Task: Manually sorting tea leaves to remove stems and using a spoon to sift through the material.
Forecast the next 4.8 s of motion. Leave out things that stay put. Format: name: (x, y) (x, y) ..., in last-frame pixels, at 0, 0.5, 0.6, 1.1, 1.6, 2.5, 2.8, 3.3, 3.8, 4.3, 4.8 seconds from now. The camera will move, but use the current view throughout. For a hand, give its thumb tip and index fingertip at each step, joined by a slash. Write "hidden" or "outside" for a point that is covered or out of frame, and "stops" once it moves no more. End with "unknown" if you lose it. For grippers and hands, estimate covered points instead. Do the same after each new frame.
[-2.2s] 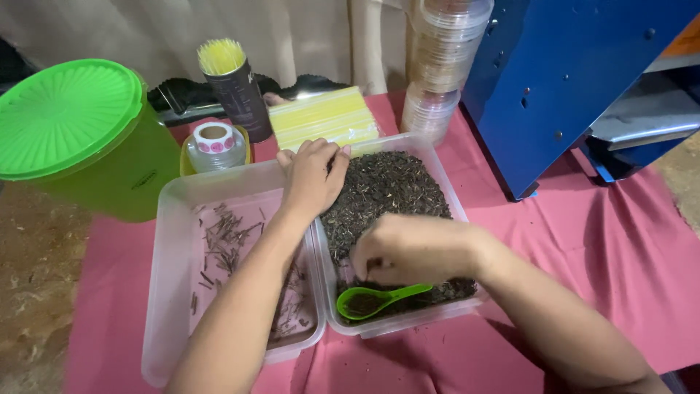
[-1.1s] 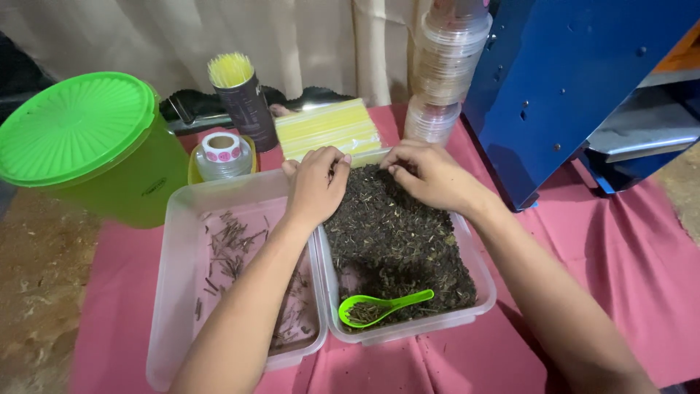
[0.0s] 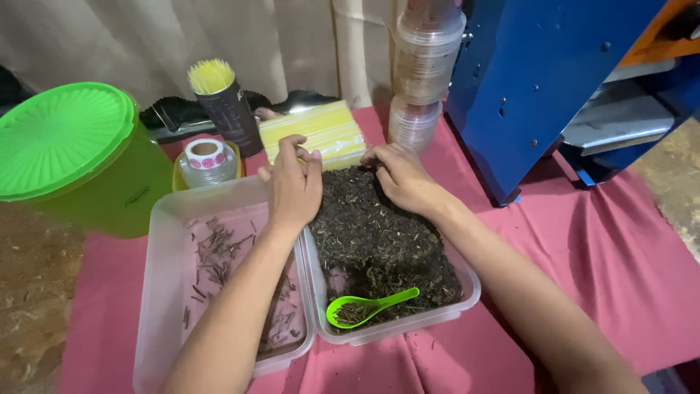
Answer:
left hand: (315, 154)/(306, 141) (309, 149)/(302, 143) (307, 149)/(302, 143) (310, 147)/(311, 146) (314, 152)/(314, 153) (318, 152)/(319, 157) stops
right hand: (381, 168)/(365, 164) (379, 171)/(367, 165) (377, 173)/(367, 165) (373, 175)/(366, 172) (386, 165)/(383, 158) (368, 214)/(366, 217) (370, 229)/(371, 225) (368, 231)/(368, 229) (368, 230)/(372, 229) (363, 283)/(371, 292) (372, 250)/(375, 256)

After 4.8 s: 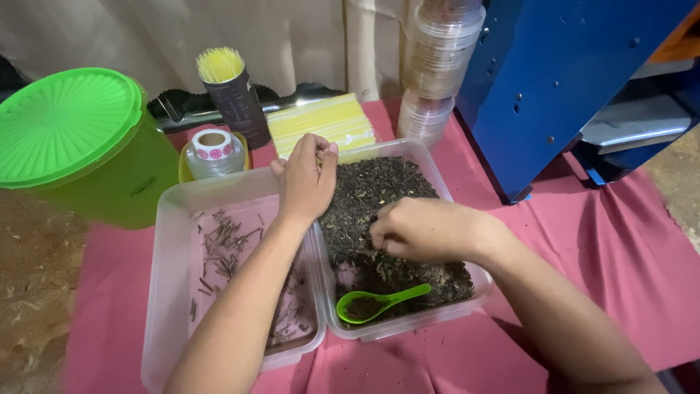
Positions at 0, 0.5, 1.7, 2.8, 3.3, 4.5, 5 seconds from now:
left hand: (333, 145)/(330, 150) (333, 146)/(330, 151) (334, 147)/(331, 152) (334, 149)/(331, 152) (336, 149)/(330, 151) (400, 213)/(404, 203) (377, 205)/(375, 200)
right hand: (385, 244)/(388, 250) (445, 167)/(437, 166) (428, 206)/(431, 201) (424, 180)/(427, 175) (422, 178)/(424, 174) (434, 164)/(441, 160) (436, 166)/(440, 164)

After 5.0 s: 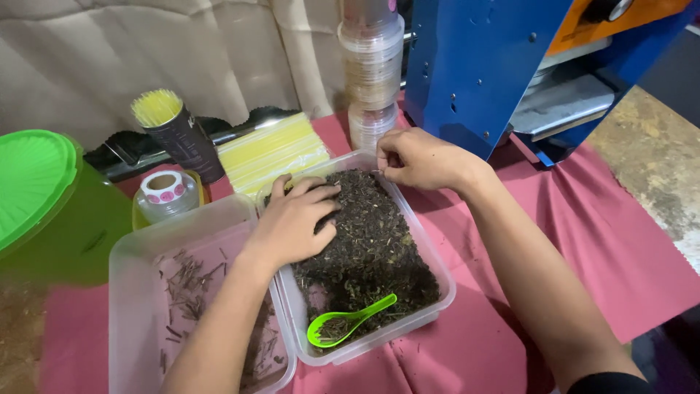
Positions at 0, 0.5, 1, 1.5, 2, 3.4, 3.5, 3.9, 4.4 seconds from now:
left hand: (335, 221)/(334, 216) (332, 228)/(329, 232) (340, 227)/(351, 221) (354, 231)/(354, 221) stops
right hand: (386, 174)/(389, 172) (382, 180)/(385, 179) (378, 189)/(380, 185) (374, 190)/(377, 184) (373, 190)/(373, 189) (367, 191)/(375, 187) (362, 194)/(373, 188) (364, 198)/(370, 180) (352, 195)/(362, 183)

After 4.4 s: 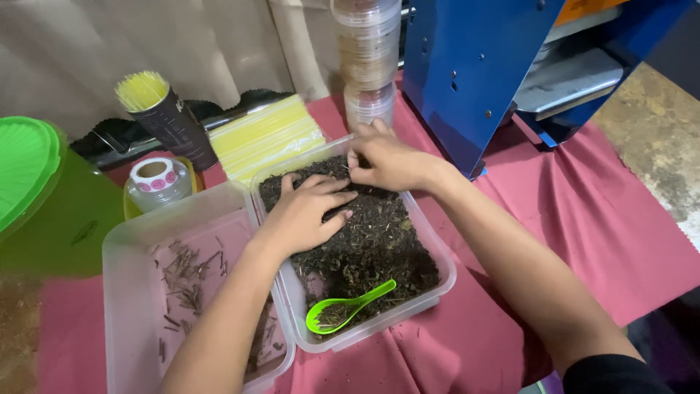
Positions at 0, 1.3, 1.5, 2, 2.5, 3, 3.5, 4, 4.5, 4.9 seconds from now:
left hand: (350, 212)/(354, 200) (320, 165)/(324, 180) (319, 164)/(326, 179) (321, 164)/(325, 176) (298, 157)/(319, 171) (303, 158)/(320, 176) (315, 163)/(327, 182) (319, 164)/(329, 183) (303, 164)/(316, 177) (328, 195)/(326, 192)
right hand: (349, 178)/(359, 165) (347, 183)/(343, 178) (342, 175)/(343, 176) (335, 171)/(338, 171) (337, 188)/(339, 187) (330, 297)/(336, 295) (327, 309)/(331, 305) (331, 307)/(329, 308) (360, 173)/(361, 172) (362, 160)/(353, 155)

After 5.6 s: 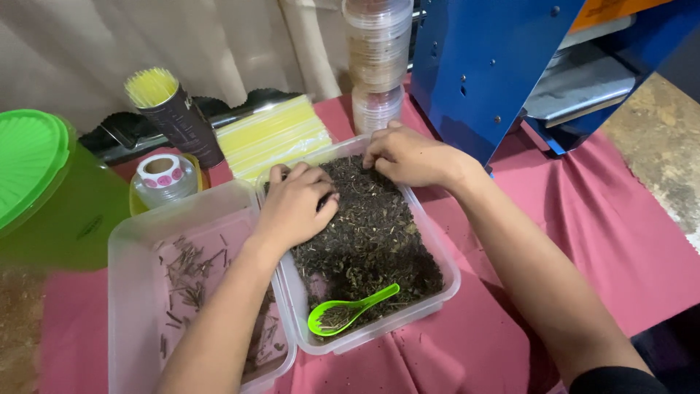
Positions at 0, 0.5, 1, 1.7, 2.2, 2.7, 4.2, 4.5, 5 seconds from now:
left hand: (337, 199)/(332, 196) (329, 193)/(332, 189) (345, 208)/(341, 199) (331, 201)/(331, 193) (331, 199)/(328, 197) (331, 201)/(328, 196) (334, 184)/(328, 177) (335, 184)/(333, 183) (337, 183)/(335, 186)
right hand: (376, 165)/(373, 171) (377, 157)/(371, 158) (382, 166)/(383, 167) (379, 185)/(381, 178) (352, 187)/(344, 174) (349, 189)/(348, 177) (344, 179)/(353, 179) stops

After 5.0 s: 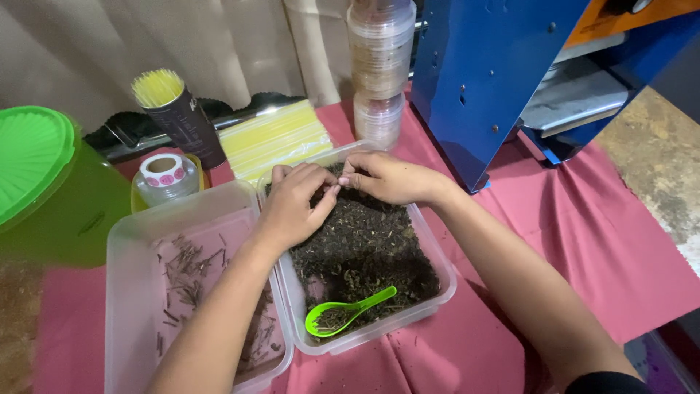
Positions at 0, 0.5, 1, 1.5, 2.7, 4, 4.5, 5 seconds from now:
left hand: (338, 186)/(335, 189) (337, 183)/(336, 189) (312, 173)/(303, 151) (311, 174)/(311, 162) (332, 194)/(330, 190) (341, 196)/(340, 195) (336, 192)/(335, 194) (333, 193)/(325, 198)
right hand: (341, 181)/(355, 186) (343, 179)/(351, 184) (351, 233)/(356, 240) (330, 323)/(339, 317) (372, 191)/(372, 183) (355, 192)/(359, 189) (371, 174)/(375, 170) (377, 169)/(377, 170)

